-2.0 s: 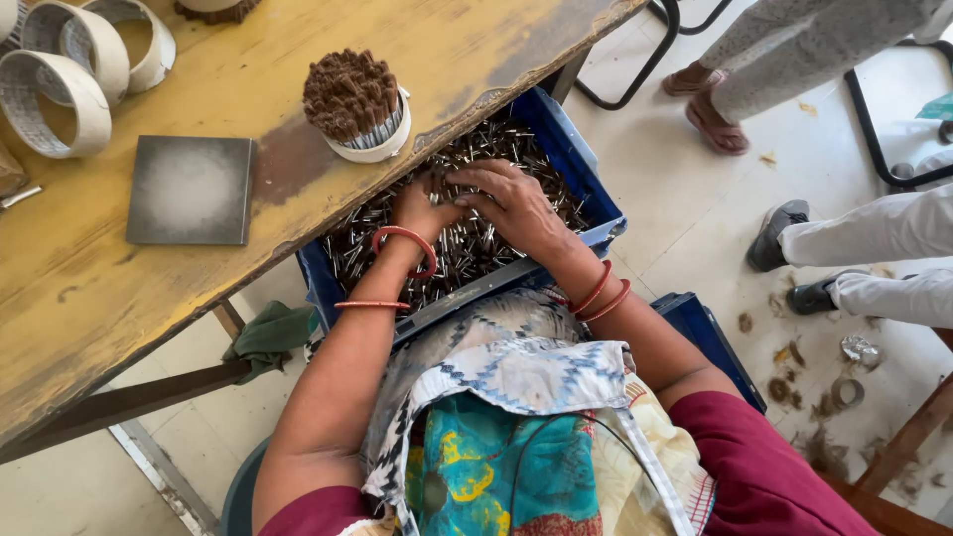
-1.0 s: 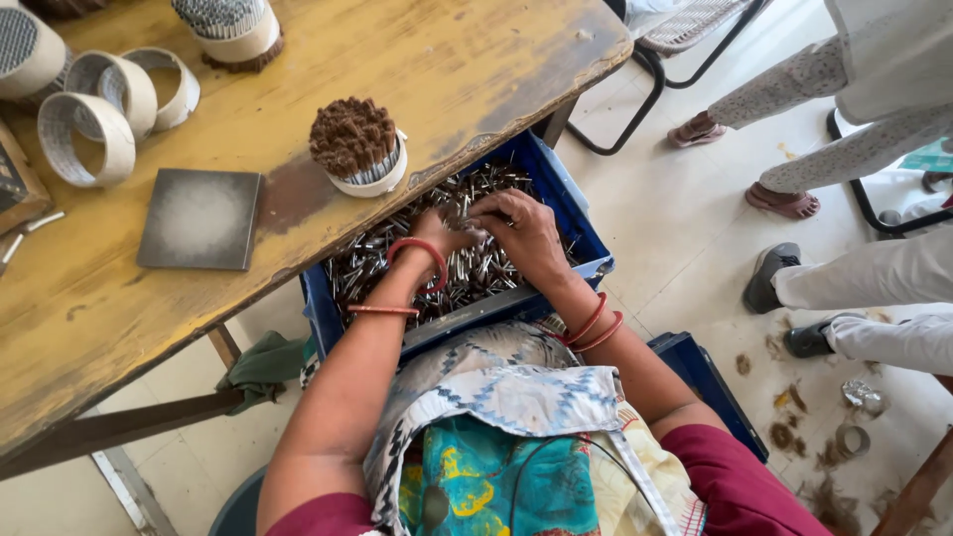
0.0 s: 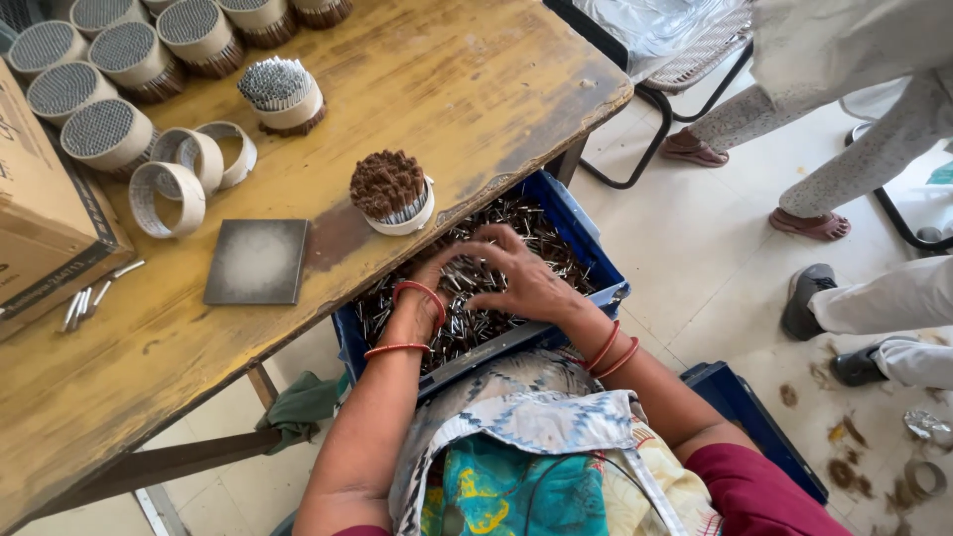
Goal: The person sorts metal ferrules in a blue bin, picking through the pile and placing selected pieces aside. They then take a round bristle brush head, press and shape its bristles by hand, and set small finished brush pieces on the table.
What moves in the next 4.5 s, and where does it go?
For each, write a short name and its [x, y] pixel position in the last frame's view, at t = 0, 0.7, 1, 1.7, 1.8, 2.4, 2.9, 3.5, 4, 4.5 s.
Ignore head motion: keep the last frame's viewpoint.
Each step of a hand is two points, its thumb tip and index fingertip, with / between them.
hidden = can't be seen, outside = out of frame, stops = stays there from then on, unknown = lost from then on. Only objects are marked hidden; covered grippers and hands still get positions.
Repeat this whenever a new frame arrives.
bunch of brown-bristled metal ferrules: [459, 272] [468, 269] [470, 254] [462, 271] [466, 258] [467, 254] [457, 262] [467, 254] [466, 269] [471, 258]
left hand: [458, 243]/[464, 241] [472, 243]/[473, 238] [492, 269]/[494, 255] [476, 252]/[474, 235] [494, 273]/[498, 260] [487, 268]/[482, 250] [470, 238]/[471, 232] [487, 267]/[481, 242] [472, 230]/[485, 234] [499, 270]/[489, 251]
right hand: [470, 304]/[456, 248] [472, 295]/[467, 262] [474, 299]/[466, 232] [467, 291]/[460, 239] [468, 297]/[462, 228] [490, 268]/[479, 252] [473, 280]/[467, 259] [482, 260]/[472, 236] [478, 268]/[468, 256] [471, 279]/[454, 265]

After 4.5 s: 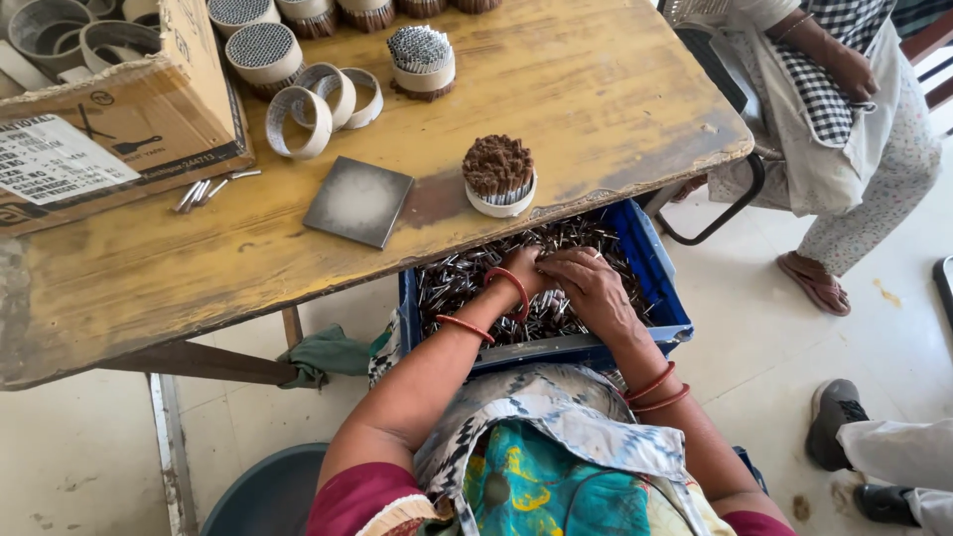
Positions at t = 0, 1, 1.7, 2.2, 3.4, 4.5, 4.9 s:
bunch of brown-bristled metal ferrules: [539, 264] [537, 267] [559, 270] [546, 269] [525, 262] [527, 263] [533, 249]
left hand: [563, 283]/[557, 262] [551, 270]/[560, 256] [572, 294]/[570, 220] [559, 243]/[560, 243] [538, 241]/[533, 231] [548, 285]/[554, 262] [542, 266]/[545, 256]
right hand: [554, 280]/[543, 263] [531, 287]/[533, 251] [564, 255]/[560, 251] [541, 270]/[547, 249] [558, 272]/[553, 242] [535, 295]/[532, 239] [550, 287]/[540, 258]

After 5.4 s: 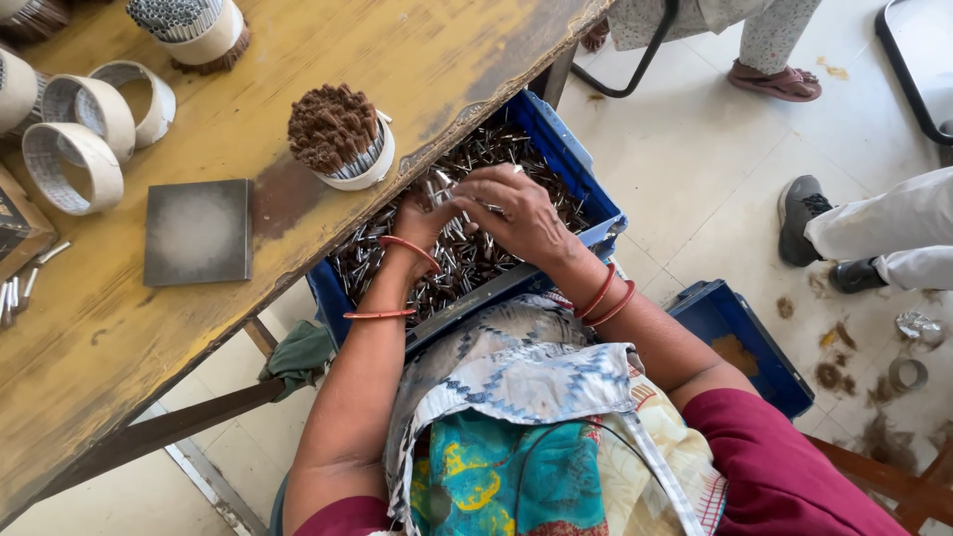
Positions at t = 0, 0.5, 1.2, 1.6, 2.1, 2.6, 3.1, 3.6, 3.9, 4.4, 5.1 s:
bunch of brown-bristled metal ferrules: [436, 191] [454, 213] [441, 196] [458, 206] [449, 214] [441, 199] [443, 203] [450, 206] [441, 206] [455, 209] [460, 195]
left hand: [462, 196]/[459, 186] [455, 190]/[458, 180] [472, 209]/[470, 194] [460, 181]/[463, 176] [480, 224]/[483, 201] [467, 213]/[464, 191] [458, 186]/[454, 171] [479, 214]/[478, 176] [463, 206]/[466, 190] [481, 223]/[484, 190] [484, 200]/[477, 185]
right hand: [462, 207]/[458, 189] [475, 197]/[471, 182] [465, 220]/[442, 206] [480, 179]/[467, 160] [449, 257]/[423, 197] [460, 210]/[450, 197] [475, 189]/[470, 176] [454, 245]/[442, 168] [454, 241]/[441, 206] [465, 244]/[441, 175] [483, 178]/[473, 166]

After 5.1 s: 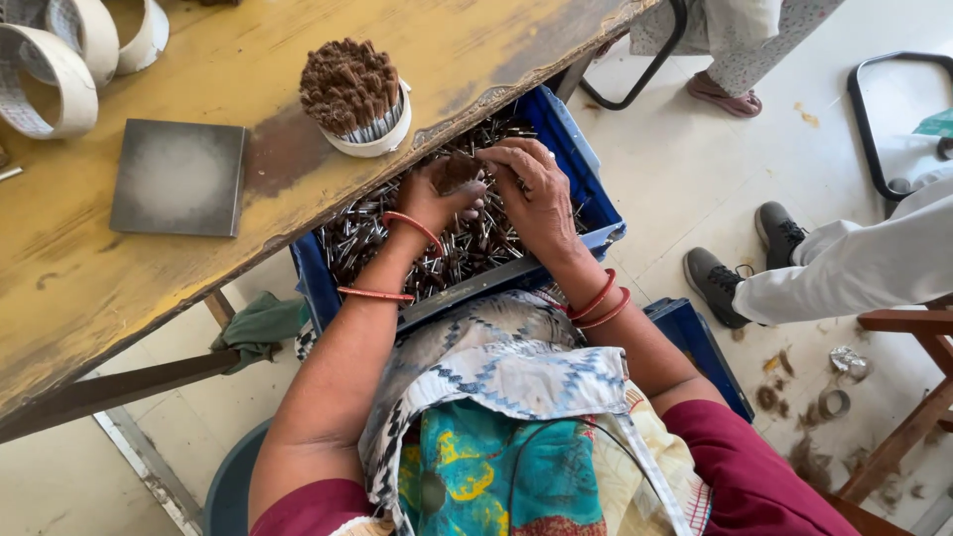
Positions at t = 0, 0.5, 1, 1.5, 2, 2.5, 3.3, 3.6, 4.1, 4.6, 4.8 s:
bunch of brown-bristled metal ferrules: [457, 179] [443, 198] [449, 177] [433, 191] [454, 208] [473, 198] [434, 194] [436, 211] [455, 187] stops
left hand: [483, 188]/[477, 171] [457, 169]/[460, 163] [480, 185]/[477, 167] [453, 169]/[445, 152] [478, 215]/[484, 179] [482, 220]/[481, 146] [453, 186]/[451, 173] [465, 204]/[471, 181] [467, 207]/[460, 168] [467, 208]/[463, 171] [456, 214]/[456, 199]
right hand: [492, 166]/[485, 151] [476, 185]/[467, 174] [488, 175]/[481, 162] [467, 202]/[467, 178] [458, 241]/[451, 166] [477, 182]/[474, 174] [480, 186]/[484, 172] [450, 238]/[442, 171] [461, 215]/[456, 188] [455, 203]/[450, 185] [441, 200]/[437, 185]

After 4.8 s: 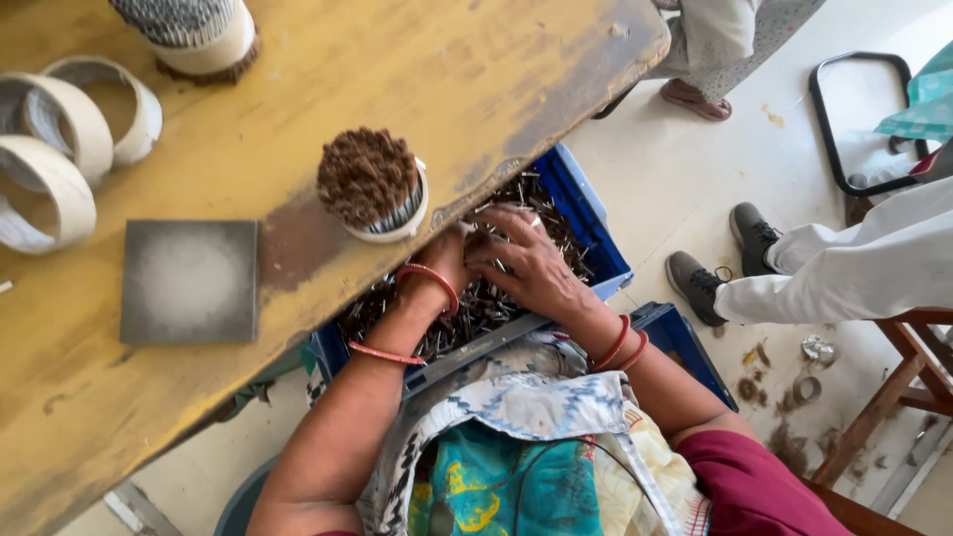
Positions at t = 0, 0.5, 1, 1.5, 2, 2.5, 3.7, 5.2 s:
bunch of brown-bristled metal ferrules: [475, 238] [478, 246] [481, 254] [484, 261] [473, 270] [464, 250] [469, 255] [486, 263]
blue plastic bin of ferrules: [474, 280] [474, 280] [474, 280] [474, 280] [485, 298] [478, 262] [489, 278] [489, 278]
left hand: [474, 261]/[473, 246] [459, 236]/[461, 225] [470, 249]/[468, 238] [487, 242]/[483, 231] [490, 262]/[490, 264] [486, 263]/[484, 249] [490, 256]/[490, 248] [507, 266]/[507, 245]
right hand: [476, 270]/[472, 256] [485, 236]/[486, 216] [480, 222]/[483, 196] [512, 261]/[499, 240] [541, 270]/[564, 275] [544, 300]/[565, 309] [510, 255]/[511, 238] [514, 256]/[504, 227]

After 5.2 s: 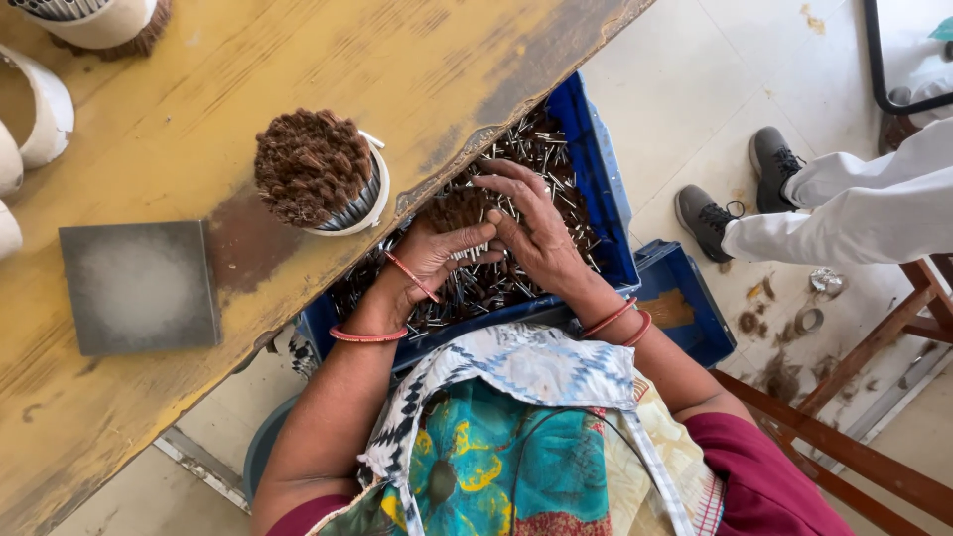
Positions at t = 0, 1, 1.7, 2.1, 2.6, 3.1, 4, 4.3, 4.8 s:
bunch of brown-bristled metal ferrules: [462, 220] [460, 221] [469, 232] [460, 235] [467, 261] [252, 288] [262, 80] [189, 67] [117, 71]
round brown bristle bundle in a tape ring: [320, 171] [320, 171] [320, 171] [320, 171] [320, 171] [320, 171] [299, 53] [301, 74] [289, 79]
left hand: [484, 225]/[486, 199] [451, 199]/[465, 186] [491, 228]/[496, 207] [492, 244]/[497, 220] [489, 261]/[450, 168] [299, 255]/[285, 231] [294, 86]/[287, 35] [235, 59]/[234, 47] [168, 56]/[188, 48]
right hand: [489, 217]/[478, 183] [475, 251]/[459, 245] [458, 264]/[462, 182] [460, 275]/[438, 217] [487, 284]/[456, 240] [368, 235]/[358, 214] [326, 83]/[306, 46] [322, 72]/[291, 27] [332, 75]/[318, 20]

